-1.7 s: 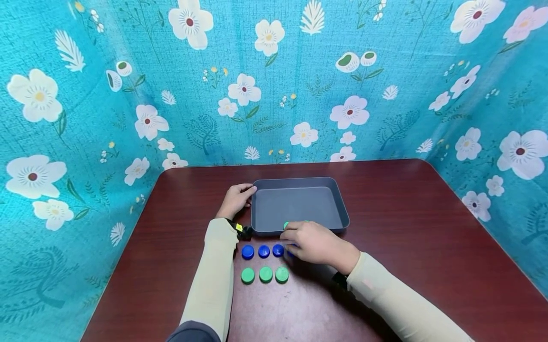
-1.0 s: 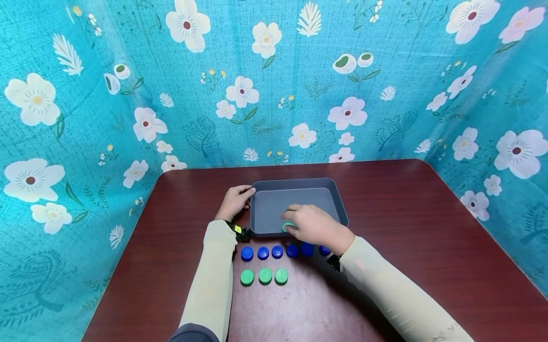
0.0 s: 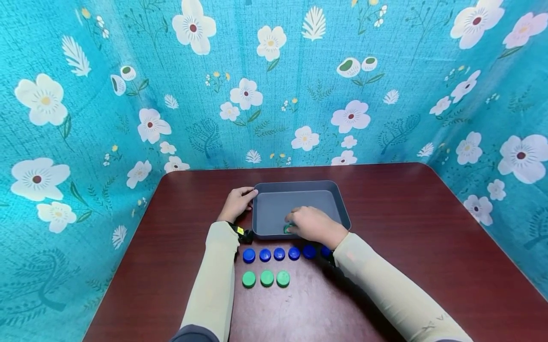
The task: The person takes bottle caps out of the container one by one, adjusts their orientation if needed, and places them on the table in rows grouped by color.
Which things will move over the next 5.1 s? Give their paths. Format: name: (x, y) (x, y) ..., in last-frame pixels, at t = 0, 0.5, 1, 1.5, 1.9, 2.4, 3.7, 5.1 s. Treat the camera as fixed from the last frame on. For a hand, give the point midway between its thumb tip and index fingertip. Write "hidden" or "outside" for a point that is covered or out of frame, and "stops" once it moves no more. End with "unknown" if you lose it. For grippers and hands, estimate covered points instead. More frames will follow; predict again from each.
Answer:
green bottle cap: (289, 229) (292, 229) (293, 227) (294, 224) (295, 222) (296, 219) (298, 224) (302, 233)
right hand: (290, 229) (297, 231) (293, 230) (295, 226) (296, 223) (295, 220) (298, 224) (300, 234)

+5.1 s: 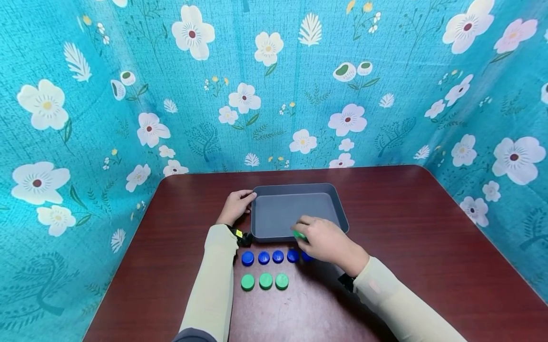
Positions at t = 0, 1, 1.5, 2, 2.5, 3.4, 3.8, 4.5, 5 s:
green bottle cap: (300, 235) (306, 246) (305, 250) (305, 260) (305, 264) (303, 271) (300, 274) (298, 279) (298, 278)
right hand: (298, 236) (304, 246) (304, 251) (304, 261) (304, 266) (301, 273) (299, 277) (298, 282) (298, 282)

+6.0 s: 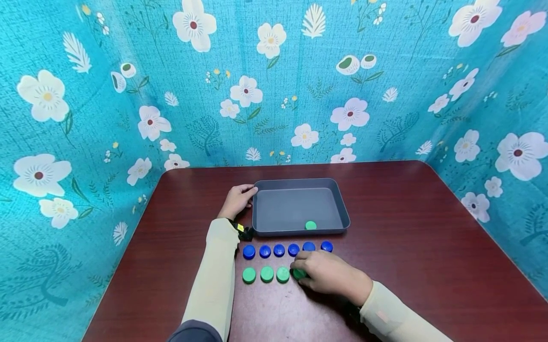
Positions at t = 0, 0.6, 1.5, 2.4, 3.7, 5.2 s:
right hand: (300, 276) (300, 278) (308, 257) (311, 239) (308, 219) (308, 221)

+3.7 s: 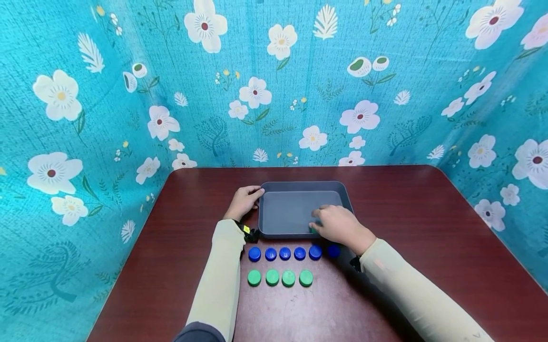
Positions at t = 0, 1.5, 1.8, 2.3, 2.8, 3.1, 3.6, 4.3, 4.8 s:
green bottle cap: (314, 229) (315, 224) (315, 223) (315, 221) (316, 219) (317, 220) (319, 227) (323, 237) (325, 244)
right hand: (316, 222) (315, 224) (314, 228) (319, 223) (315, 220) (315, 221) (318, 227) (322, 238) (323, 245)

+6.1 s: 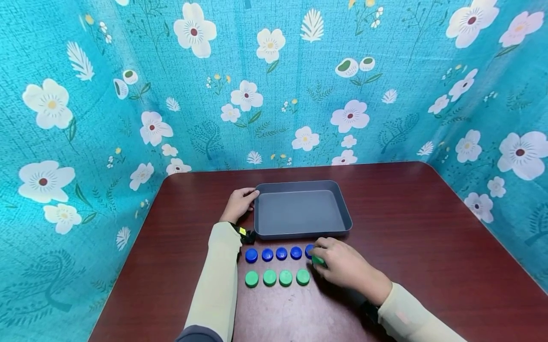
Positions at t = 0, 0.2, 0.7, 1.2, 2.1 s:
green bottle cap: (318, 260) (318, 262) (319, 268) (320, 271) (319, 274)
right hand: (316, 261) (317, 263) (317, 269) (318, 273) (317, 278)

